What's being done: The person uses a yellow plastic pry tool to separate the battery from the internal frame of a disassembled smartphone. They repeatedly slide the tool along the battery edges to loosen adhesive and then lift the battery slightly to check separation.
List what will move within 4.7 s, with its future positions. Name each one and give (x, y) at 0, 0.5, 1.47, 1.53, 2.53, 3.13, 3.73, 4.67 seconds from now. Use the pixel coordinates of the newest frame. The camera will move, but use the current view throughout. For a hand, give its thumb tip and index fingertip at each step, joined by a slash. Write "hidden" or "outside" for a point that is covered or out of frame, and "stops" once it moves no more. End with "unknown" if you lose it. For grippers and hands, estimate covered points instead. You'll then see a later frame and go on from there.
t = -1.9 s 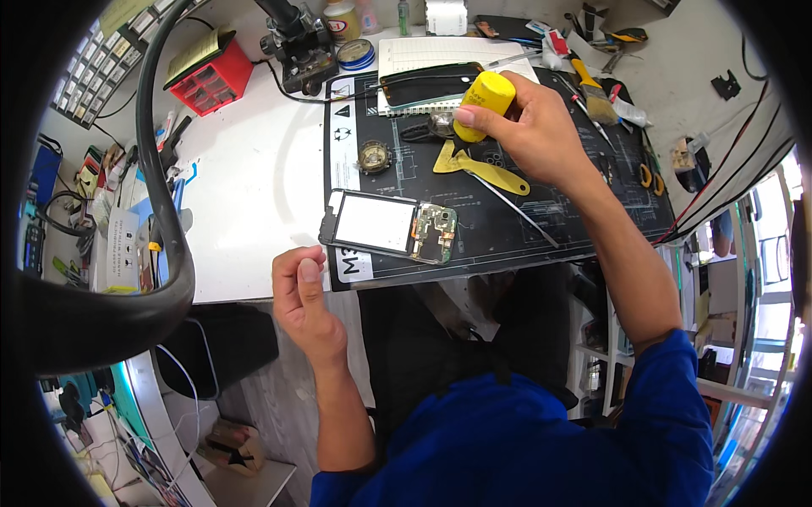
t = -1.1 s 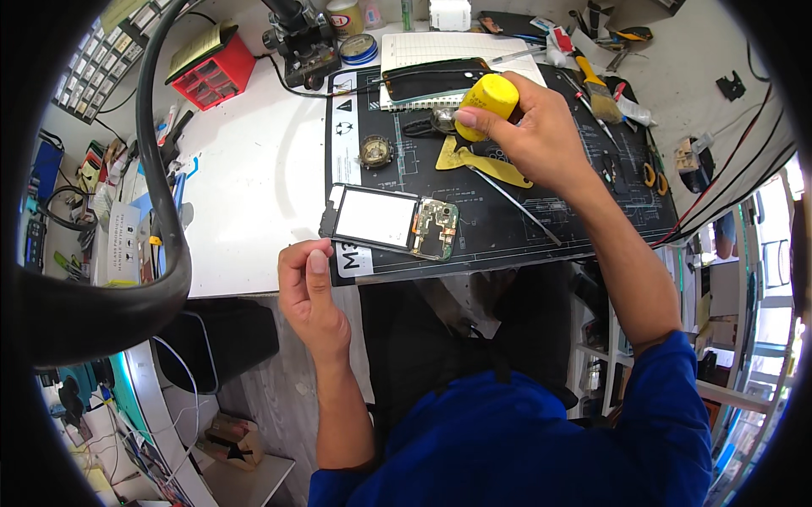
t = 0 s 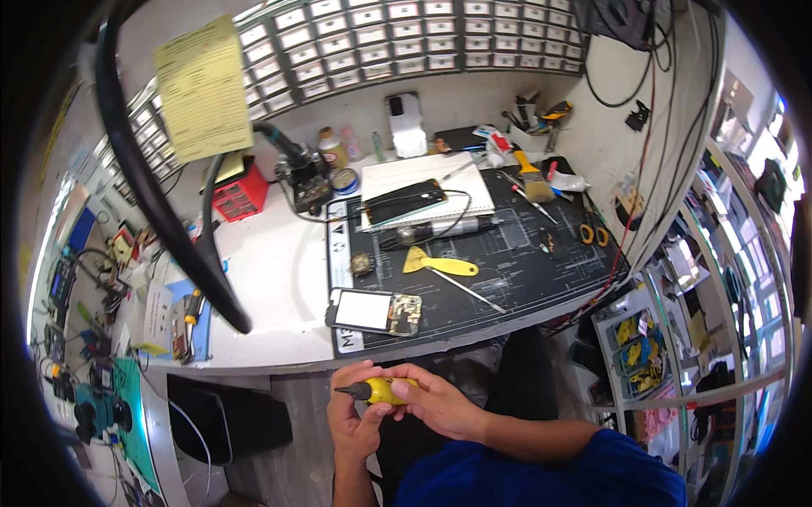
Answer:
yellow squeeze bottle with black nozzle: (383, 390) (320, 381) (247, 261) (241, 270) stops
left hand: (394, 403)/(376, 371) (316, 385)/(305, 358) (254, 259)/(216, 255) (248, 272)/(215, 268) (356, 391)/(346, 378) (376, 413)/(373, 403) (382, 415)/(383, 407) (347, 343)/(358, 292)
right hand: (395, 381)/(377, 376) (344, 383)/(335, 373) (329, 314)/(333, 322) (329, 312)/(332, 319) (346, 380)/(329, 385) (384, 402)/(355, 403) (388, 422)/(367, 421) (414, 353)/(398, 290)

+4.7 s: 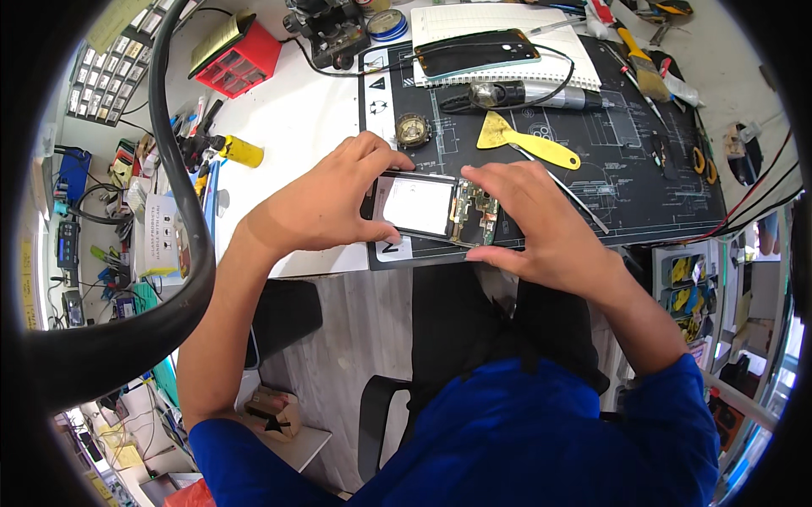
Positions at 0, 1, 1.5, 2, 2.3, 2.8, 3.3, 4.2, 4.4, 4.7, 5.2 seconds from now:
disassembled smartphone with battery: (430, 208) (424, 204) (392, 210) (415, 284) (411, 300) (403, 298) (405, 294) (417, 296) (424, 301) (428, 303) (431, 305)
yellow plastic pry tool: (524, 141) (524, 141) (524, 141) (518, 133) (515, 133) (519, 130) (524, 126) (518, 272) (521, 280) (526, 285) (532, 299)
left hand: (387, 238)/(405, 168) (396, 231)/(385, 175) (268, 227)/(320, 169) (379, 285)/(409, 241) (382, 305)/(409, 257) (384, 301)/(401, 252) (377, 294)/(403, 249) (400, 310)/(402, 265) (411, 319)/(413, 272) stops
right hand: (480, 261)/(468, 171) (473, 243)/(457, 154) (473, 241)/(459, 213) (552, 139)/(545, 124) (552, 140)/(550, 133) (527, 137)/(529, 125) (531, 133)/(527, 111) (528, 277)/(526, 271) (532, 286)/(529, 279) (541, 290)/(538, 283) (548, 302)/(546, 290)

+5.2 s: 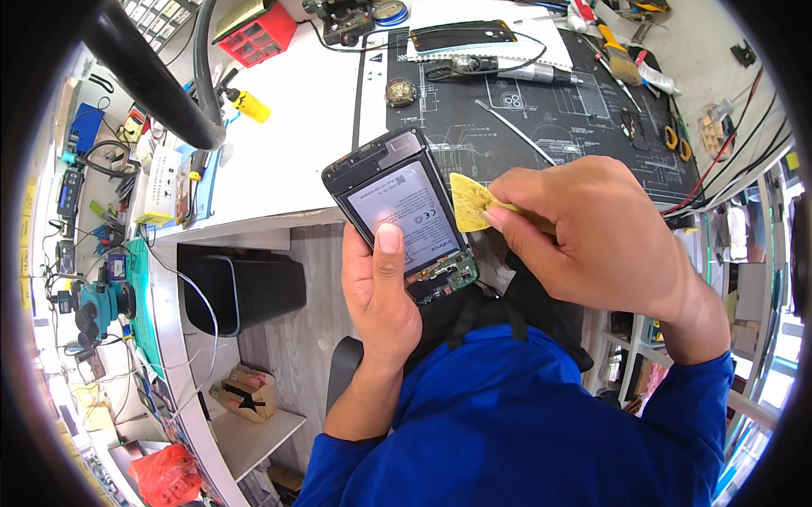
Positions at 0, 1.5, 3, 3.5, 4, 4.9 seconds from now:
disassembled smartphone with battery: (401, 218) (421, 243) (414, 295) (422, 295) stops
yellow plastic pry tool: (492, 207) (508, 204) (437, 283) (448, 282) stops
left hand: (379, 229)/(392, 195) (397, 206)/(419, 200) (396, 252)/(421, 265) (413, 255)/(429, 265) stops
right hand: (510, 216)/(508, 207) (534, 184)/(535, 144) (437, 287)/(453, 301) (449, 288)/(466, 303) (452, 297)/(466, 313) (451, 292)/(471, 307)

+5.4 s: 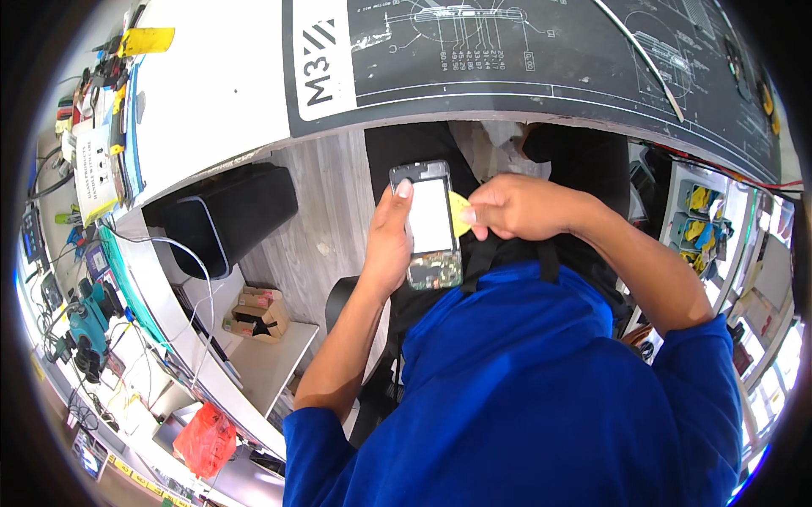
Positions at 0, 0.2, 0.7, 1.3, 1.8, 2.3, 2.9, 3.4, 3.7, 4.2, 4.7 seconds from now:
disassembled smartphone with battery: (428, 226) (437, 249) (421, 233) (421, 233) (419, 230) (419, 235) (413, 235) (411, 232) (412, 233) (413, 231) (410, 223)
yellow plastic pry tool: (462, 214) (466, 235) (447, 215) (443, 211) (445, 209) (442, 218) (441, 214) (436, 213) (438, 210) stops
left hand: (405, 177)/(431, 176) (410, 178)/(440, 174) (390, 163)/(426, 166) (384, 171)/(416, 170) (383, 167)/(417, 169) (390, 175)/(409, 178) (389, 173)/(410, 181) (386, 167)/(408, 178) (387, 171)/(407, 176) (392, 160)/(420, 171) (388, 178)/(429, 190)
right hand: (468, 215)/(488, 238) (470, 236)/(487, 243) (454, 213)/(470, 221) (440, 197)/(454, 203) (457, 210)/(474, 221) (440, 208)/(440, 218) (431, 204)/(447, 218) (430, 205)/(432, 216) (426, 201)/(428, 214) (442, 206)/(456, 222) (447, 202)/(462, 216)

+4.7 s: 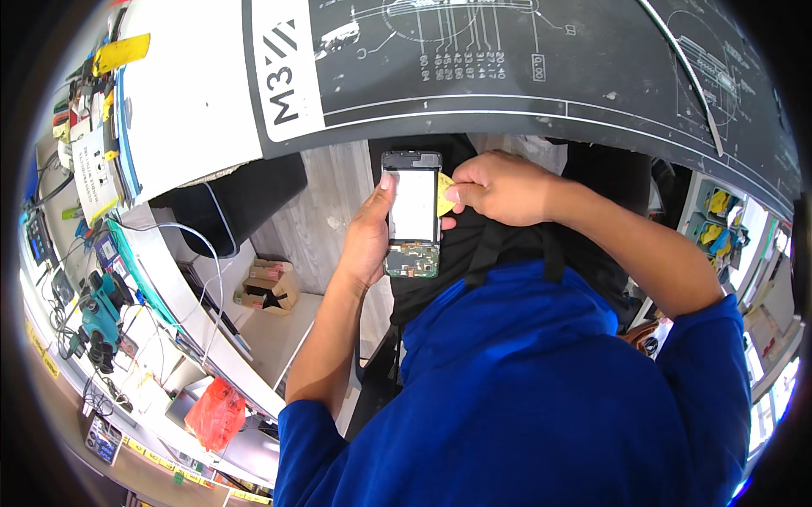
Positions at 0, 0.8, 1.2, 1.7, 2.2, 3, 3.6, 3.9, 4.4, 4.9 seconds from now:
disassembled smartphone with battery: (412, 214) (419, 209) (417, 206) (416, 196) (421, 194) (419, 192) (415, 192) stops
left hand: (388, 168)/(434, 178) (398, 165)/(430, 168) (395, 163)/(428, 166) (390, 153)/(431, 159) (393, 148)/(439, 157) (378, 143)/(439, 149) (374, 142)/(433, 146) (375, 142)/(433, 144) (376, 143)/(434, 151) (374, 140)/(430, 153)
right hand: (452, 193)/(468, 207) (462, 210)/(475, 228) (461, 214)/(478, 230) (446, 203)/(466, 224) (450, 204)/(471, 225) (450, 198)/(472, 219) (443, 199)/(463, 219) (450, 193)/(466, 209) (442, 190)/(463, 209) (441, 190)/(466, 205)

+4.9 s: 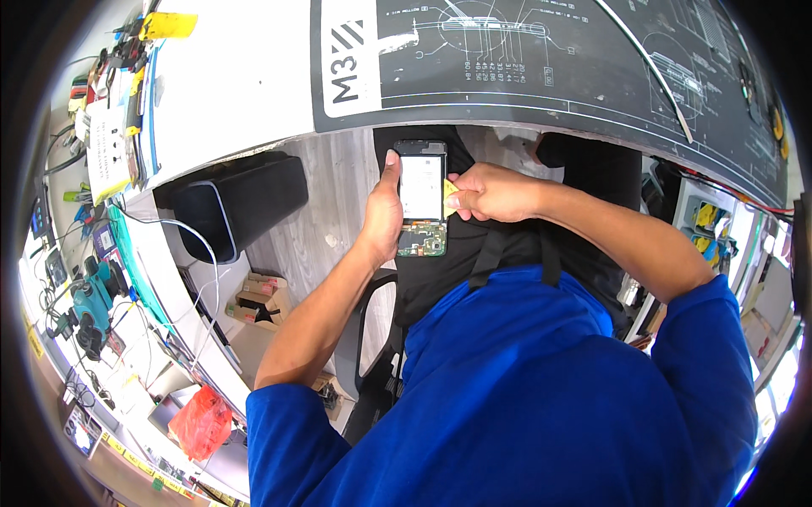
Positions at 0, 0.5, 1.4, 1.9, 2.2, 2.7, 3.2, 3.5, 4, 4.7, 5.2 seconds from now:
disassembled smartphone with battery: (421, 198) (411, 221) (395, 289) (415, 367) (419, 458) (439, 381) (445, 264) (427, 225) (408, 221) (478, 204) (479, 251)
yellow plastic pry tool: (450, 198) (447, 218) (515, 347) hidden hidden hidden (721, 242) (636, 241) (584, 284) (610, 273) (627, 285)
left hand: (389, 150)/(439, 167) (368, 177)/(430, 178) (273, 226)/(396, 171) (150, 262)/(521, 215) (88, 370)/(712, 494) (166, 301)/(609, 206) (224, 199)/(493, 65) (243, 178)/(401, 45) (232, 234)/(315, 134) (435, 244)/(379, 86) (403, 289)/(394, 180)
right hand: (448, 201)/(471, 217) (455, 220)/(469, 230) (538, 378)/(525, 282) outside unknown

